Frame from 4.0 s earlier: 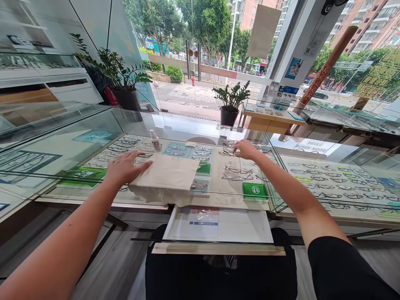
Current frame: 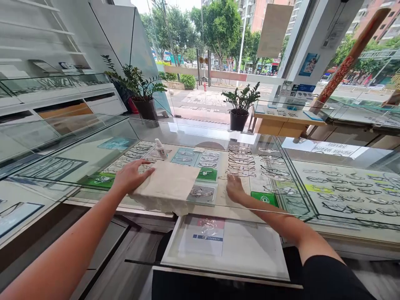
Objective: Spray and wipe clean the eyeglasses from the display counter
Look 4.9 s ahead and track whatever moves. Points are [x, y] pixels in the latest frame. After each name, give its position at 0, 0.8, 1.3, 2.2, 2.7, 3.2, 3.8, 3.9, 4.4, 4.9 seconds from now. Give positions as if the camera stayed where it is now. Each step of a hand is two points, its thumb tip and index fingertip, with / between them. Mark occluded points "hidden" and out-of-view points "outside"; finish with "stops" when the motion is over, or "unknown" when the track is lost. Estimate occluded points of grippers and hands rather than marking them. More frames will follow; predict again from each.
beige cleaning cloth: [166, 185] [166, 185] [166, 185] [154, 186] [139, 184] [135, 181] stops
thin metal eyeglasses with tag: [234, 176] [244, 156] [240, 139] [240, 147] stops
rose-gold eyeglasses with tag: [202, 193] [202, 193] [202, 193] [202, 193] [202, 193] [197, 190] [189, 186] [192, 178] [190, 183] [192, 183]
left hand: [153, 167]/[150, 163] [156, 166]/[152, 162] [154, 168]/[152, 163] [143, 165]/[128, 162] [155, 162]/[137, 158] [155, 162]/[137, 158] unknown
right hand: [221, 194]/[221, 186] [244, 158]/[241, 166] [240, 138]/[241, 142] [209, 231]/[218, 231] [210, 203]/[210, 204] unknown

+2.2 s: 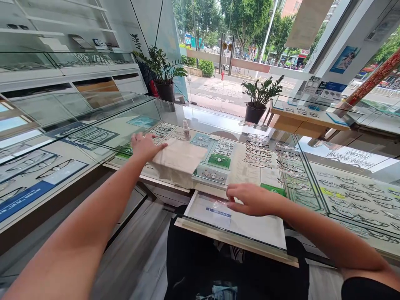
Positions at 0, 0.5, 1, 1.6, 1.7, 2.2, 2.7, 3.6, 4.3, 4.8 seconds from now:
beige cleaning cloth: [177, 161] [165, 157] [162, 154] stops
rose-gold eyeglasses with tag: [213, 176] [213, 176] [213, 172] [212, 164] [213, 158] [209, 163] [212, 162] stops
black-framed eyeglasses with tag: hidden hidden hidden hidden hidden hidden hidden [224, 160] [202, 203] [214, 148]
left hand: [168, 142]/[154, 138] [178, 141]/[162, 135] [178, 141]/[162, 135] unknown
right hand: [227, 204]/[233, 207] [223, 185]/[222, 186] unknown

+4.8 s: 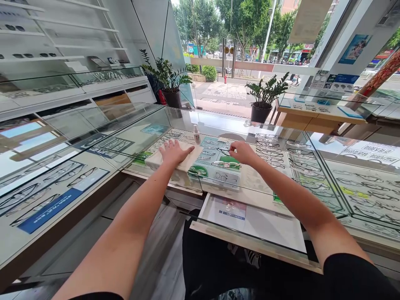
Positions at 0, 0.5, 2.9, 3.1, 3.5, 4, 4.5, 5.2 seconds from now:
thin wire-frame eyeglasses: hidden hidden [231, 151] [231, 150] [231, 148] [237, 167] [259, 219] [238, 134]
left hand: [194, 145]/[175, 139] [191, 144]/[175, 140] [230, 153]/[230, 154] unknown
right hand: [231, 151]/[230, 154] [230, 154]/[229, 153] [244, 192]/[248, 179] [243, 191]/[248, 179] [244, 189]/[248, 177] [244, 188]/[248, 176] stops

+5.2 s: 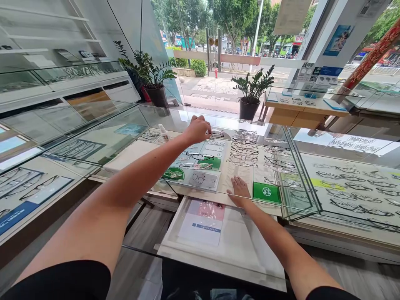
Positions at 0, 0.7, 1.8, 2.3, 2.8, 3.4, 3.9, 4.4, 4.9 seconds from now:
thin wire-frame eyeglasses: [212, 133] [211, 145] [207, 145] stops
light metal eyeglasses: hidden hidden hidden [215, 152] [214, 148] [215, 161] [206, 212] [211, 182] hidden
left hand: [210, 135]/[210, 137] [207, 145]/[208, 146] [227, 182]/[226, 182] [221, 151]/[221, 151] [222, 149]/[219, 143] [223, 171]/[222, 157] [210, 218]/[209, 208] [212, 183]/[205, 189] unknown

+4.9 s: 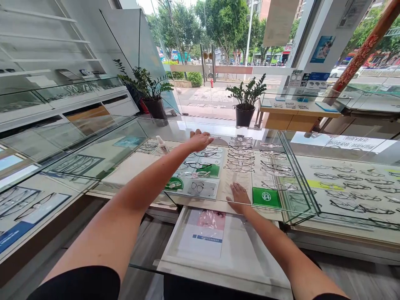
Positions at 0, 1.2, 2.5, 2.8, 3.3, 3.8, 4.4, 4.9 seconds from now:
white drawer with wooden front: [225, 246] [229, 246] [228, 216] stops
right hand: [227, 197]/[231, 185] [229, 196]/[232, 185] [310, 164]/[322, 158] [308, 164]/[324, 161] stops

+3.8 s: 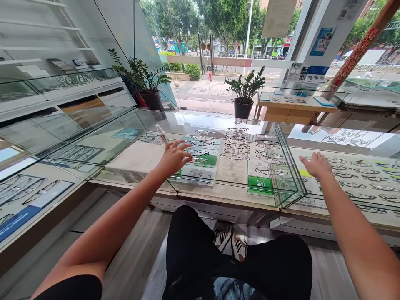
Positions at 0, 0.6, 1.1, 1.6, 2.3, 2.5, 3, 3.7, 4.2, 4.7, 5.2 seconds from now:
slim clear-lens metal eyeglasses: [267, 143] [267, 143] [267, 143] [267, 143] [267, 143] [267, 143] [266, 146] [250, 129] [234, 121] [238, 121] [239, 121]
left hand: [191, 158]/[191, 161] [195, 150]/[196, 153] [264, 166]/[260, 166] [267, 160]/[265, 161] [267, 154]/[265, 154] [268, 155]/[266, 152] [261, 151]/[259, 151] [252, 131]/[247, 134] [234, 118]/[231, 123] [238, 123]/[236, 126] [239, 125]/[236, 124]
right hand: [300, 155]/[315, 153] [300, 155]/[314, 152] [300, 154]/[314, 151] [298, 154]/[312, 151] [298, 154]/[312, 151] [298, 154]/[313, 151] [299, 155]/[313, 152] [302, 147]/[300, 150] [236, 122]/[237, 127] [237, 125]/[238, 131] [243, 123]/[244, 128]

